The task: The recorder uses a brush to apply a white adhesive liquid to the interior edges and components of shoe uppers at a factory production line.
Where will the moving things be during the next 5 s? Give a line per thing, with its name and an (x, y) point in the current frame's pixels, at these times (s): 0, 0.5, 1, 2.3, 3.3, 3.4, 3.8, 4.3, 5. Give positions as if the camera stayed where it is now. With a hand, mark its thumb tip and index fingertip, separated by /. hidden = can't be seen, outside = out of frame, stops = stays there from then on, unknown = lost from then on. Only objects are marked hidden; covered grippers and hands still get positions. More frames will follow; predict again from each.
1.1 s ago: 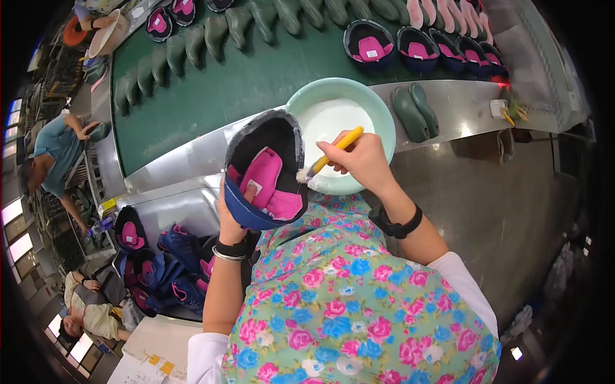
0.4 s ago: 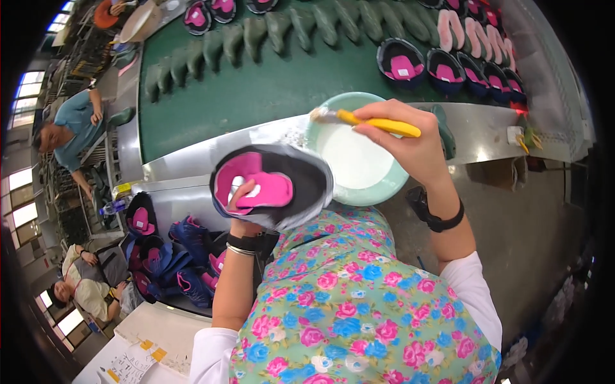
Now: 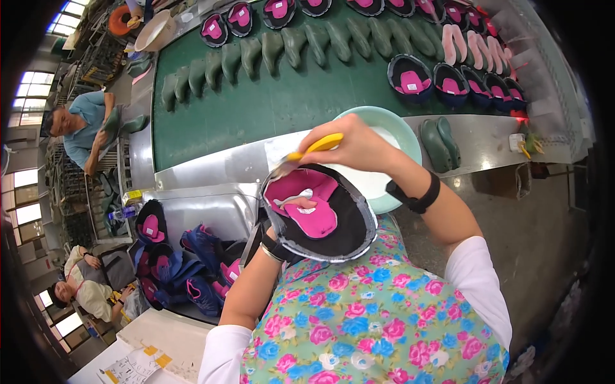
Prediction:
yellow-handled glue brush: (307, 153) (376, 126) (381, 91) (257, 187) (392, 157) (386, 158) (379, 156) (394, 169) (401, 131)
navy shoe upper with pink lining: (317, 213) (331, 147) (355, 69) (414, 80) stops
navy shoe upper with pink lining: hidden hidden hidden (223, 182) (321, 233) (326, 226) (342, 198) (339, 177) (321, 182)
left hand: (308, 194)/(311, 189) (305, 162)/(298, 141) (220, 196)/(204, 187) (230, 206)/(215, 198) (301, 254)/(300, 232) (308, 253)/(308, 233) (332, 216)/(326, 197) (321, 196)/(311, 179) (292, 193)/(301, 184)
right hand: (311, 163)/(306, 153) (366, 136)/(365, 127) (377, 99)/(374, 90) (257, 195)/(246, 188) (388, 156)/(390, 154) (384, 159)/(386, 154) (385, 160)/(382, 150) (389, 166)/(396, 170) (400, 131)/(399, 127)

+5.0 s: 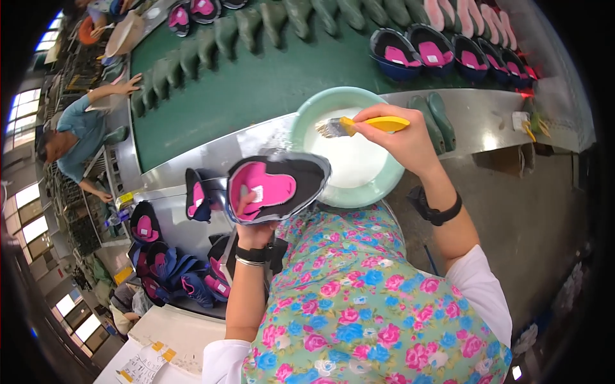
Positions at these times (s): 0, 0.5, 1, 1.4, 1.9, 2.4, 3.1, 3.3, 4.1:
yellow-handled glue brush: (363, 125) (307, 156) (303, 138) (326, 75) (359, 68) (218, 175) (354, 142) (343, 148) (329, 156)
navy shoe upper with pink lining: (276, 187) (298, 214) (266, 150) (284, 51) (348, 59) stops
navy shoe upper with pink lining: (197, 196) (197, 196) (197, 196) (197, 196) (202, 183) (179, 139) (261, 240) (263, 233) (277, 187)
left hand: (252, 198)/(262, 186) (281, 211)/(290, 201) (267, 162)/(268, 142) (178, 180)/(163, 181) (199, 197)/(199, 194) (169, 185)/(157, 165) (248, 260)/(245, 235) (248, 253)/(246, 231) (261, 204)/(254, 176)
right hand: (360, 126)/(361, 119) (306, 159)/(308, 155) (284, 165)/(284, 145) (315, 94)/(302, 77) (344, 75)/(342, 64) (212, 185)/(192, 170) (348, 143)/(353, 140) (341, 151)/(342, 144) (325, 156)/(330, 152)

